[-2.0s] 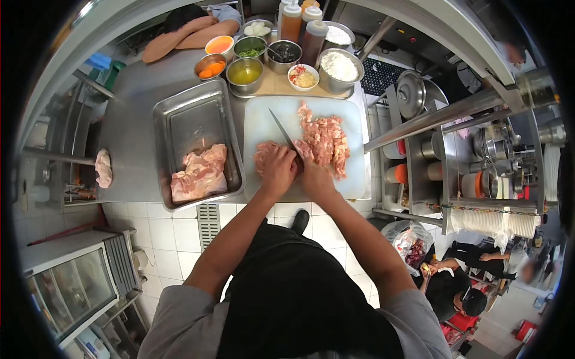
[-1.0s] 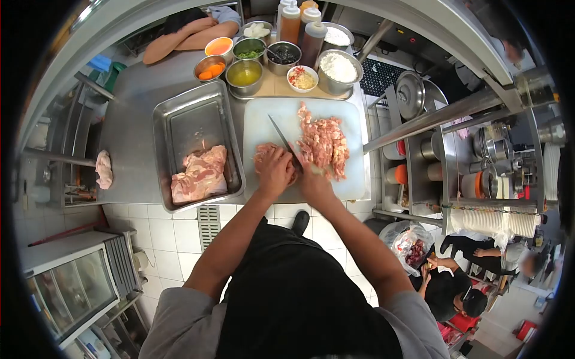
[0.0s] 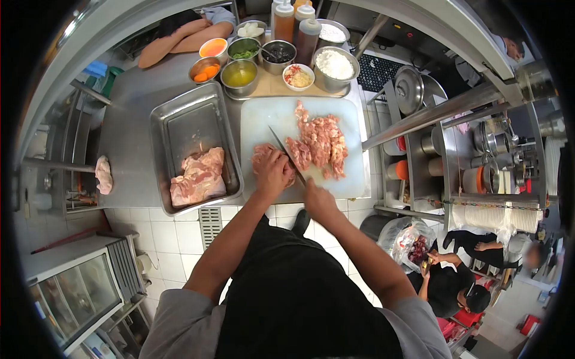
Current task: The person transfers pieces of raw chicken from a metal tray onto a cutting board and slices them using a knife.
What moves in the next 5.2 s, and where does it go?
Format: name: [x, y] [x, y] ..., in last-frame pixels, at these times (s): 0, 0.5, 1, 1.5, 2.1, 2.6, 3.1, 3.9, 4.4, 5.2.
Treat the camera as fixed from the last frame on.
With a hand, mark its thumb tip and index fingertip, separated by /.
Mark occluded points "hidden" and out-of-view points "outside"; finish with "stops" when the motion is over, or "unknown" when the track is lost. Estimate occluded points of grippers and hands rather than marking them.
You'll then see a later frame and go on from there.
large kitchen knife: [290, 160] [307, 148] [325, 157] [331, 163] [293, 158] [302, 154] [312, 184] [313, 187] [289, 138] [287, 144]
piece of raw chicken: [266, 159] [274, 165] [278, 167] [290, 169] [286, 169] [292, 169] [290, 168] [289, 169] stops
left hand: [286, 167]/[285, 163] [279, 173]/[262, 157] [276, 166]/[257, 153] [289, 160]/[289, 154] [286, 169]/[287, 160] stops
right hand: [306, 194]/[311, 180] [324, 174]/[326, 168] [337, 188]/[338, 182] [341, 196]/[342, 195] [308, 192]/[312, 187] [314, 189]/[319, 183] [330, 217]/[331, 209] [328, 217]/[332, 207] [304, 166]/[308, 156] [304, 173]/[307, 162]

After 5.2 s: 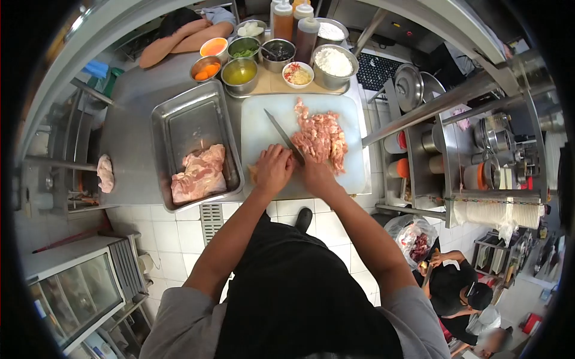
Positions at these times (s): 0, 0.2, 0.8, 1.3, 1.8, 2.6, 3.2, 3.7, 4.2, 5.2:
large kitchen knife: [287, 140] [288, 138] [304, 172] [283, 149] [306, 178] [282, 151] [278, 145] [309, 161] [292, 170] [278, 149]
left hand: [290, 162]/[289, 156] [290, 165]/[287, 158] [289, 162]/[287, 161] [285, 166]/[283, 160] [285, 163]/[285, 159] [283, 165]/[281, 159] [283, 166]/[281, 161] [281, 166]/[278, 159] [280, 166]/[278, 159] [281, 167]/[277, 164]
right hand: [304, 169]/[307, 158] [304, 169]/[309, 162] [320, 204]/[323, 192] [303, 179]/[306, 172] [325, 210]/[327, 199] [303, 183]/[307, 176] [296, 171]/[297, 160] [327, 190]/[331, 183] [311, 200]/[315, 190] [297, 174]/[300, 164]

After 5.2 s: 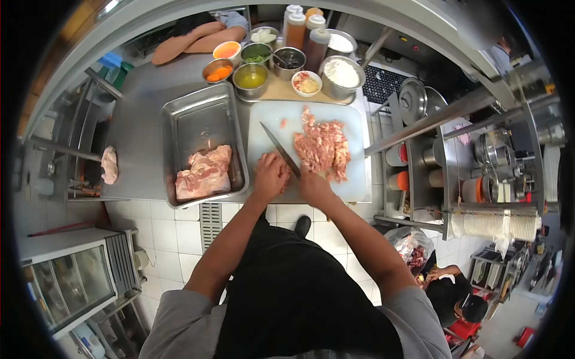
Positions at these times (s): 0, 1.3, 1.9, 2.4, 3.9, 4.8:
large kitchen knife: [284, 153] [282, 158] [277, 158] [273, 153] [272, 154] [275, 158]
left hand: [286, 171]/[282, 168] [282, 174]/[279, 164] [278, 175]/[277, 167] [278, 175]/[277, 168] [275, 172]/[275, 166] [275, 175]/[270, 164]
right hand: [300, 180]/[304, 170] [301, 185]/[305, 177] [297, 191]/[300, 178] [292, 180]/[294, 174] [293, 184]/[293, 171] [296, 187]/[297, 179]

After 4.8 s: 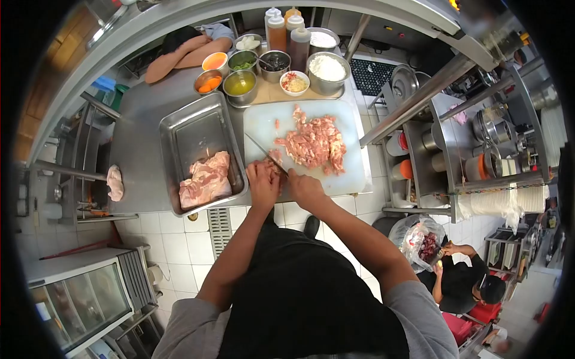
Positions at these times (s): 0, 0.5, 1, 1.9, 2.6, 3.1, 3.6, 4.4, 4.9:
large kitchen knife: [270, 158] [292, 178] [314, 145] [304, 158] [319, 185] [286, 150] [317, 183] [297, 161] [287, 150]
piece of raw chicken: [272, 174] [276, 174] [285, 174] [293, 169] stops
left hand: [273, 174]/[266, 164] [275, 174]/[271, 167] [289, 172]/[283, 170] [293, 168]/[292, 161] [293, 164]/[292, 160] [290, 170]/[288, 162] stops
right hand: [295, 184]/[295, 176] [313, 204]/[315, 196] [331, 169]/[334, 161] [321, 185]/[324, 177] [339, 215]/[340, 207] [310, 182]/[310, 171] [338, 214]/[338, 202] [318, 193]/[319, 182] [306, 173]/[308, 166]

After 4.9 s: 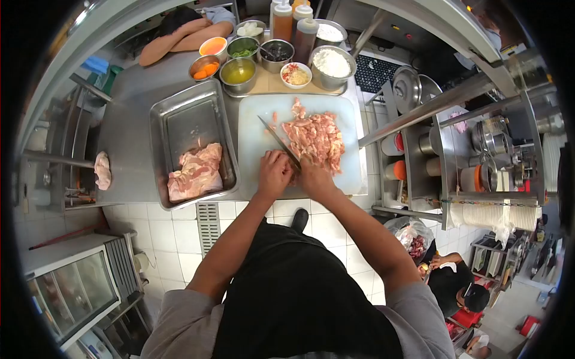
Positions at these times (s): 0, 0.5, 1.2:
right hand: [302, 171]/[305, 164] [305, 183]/[307, 176] [297, 165]/[297, 154]

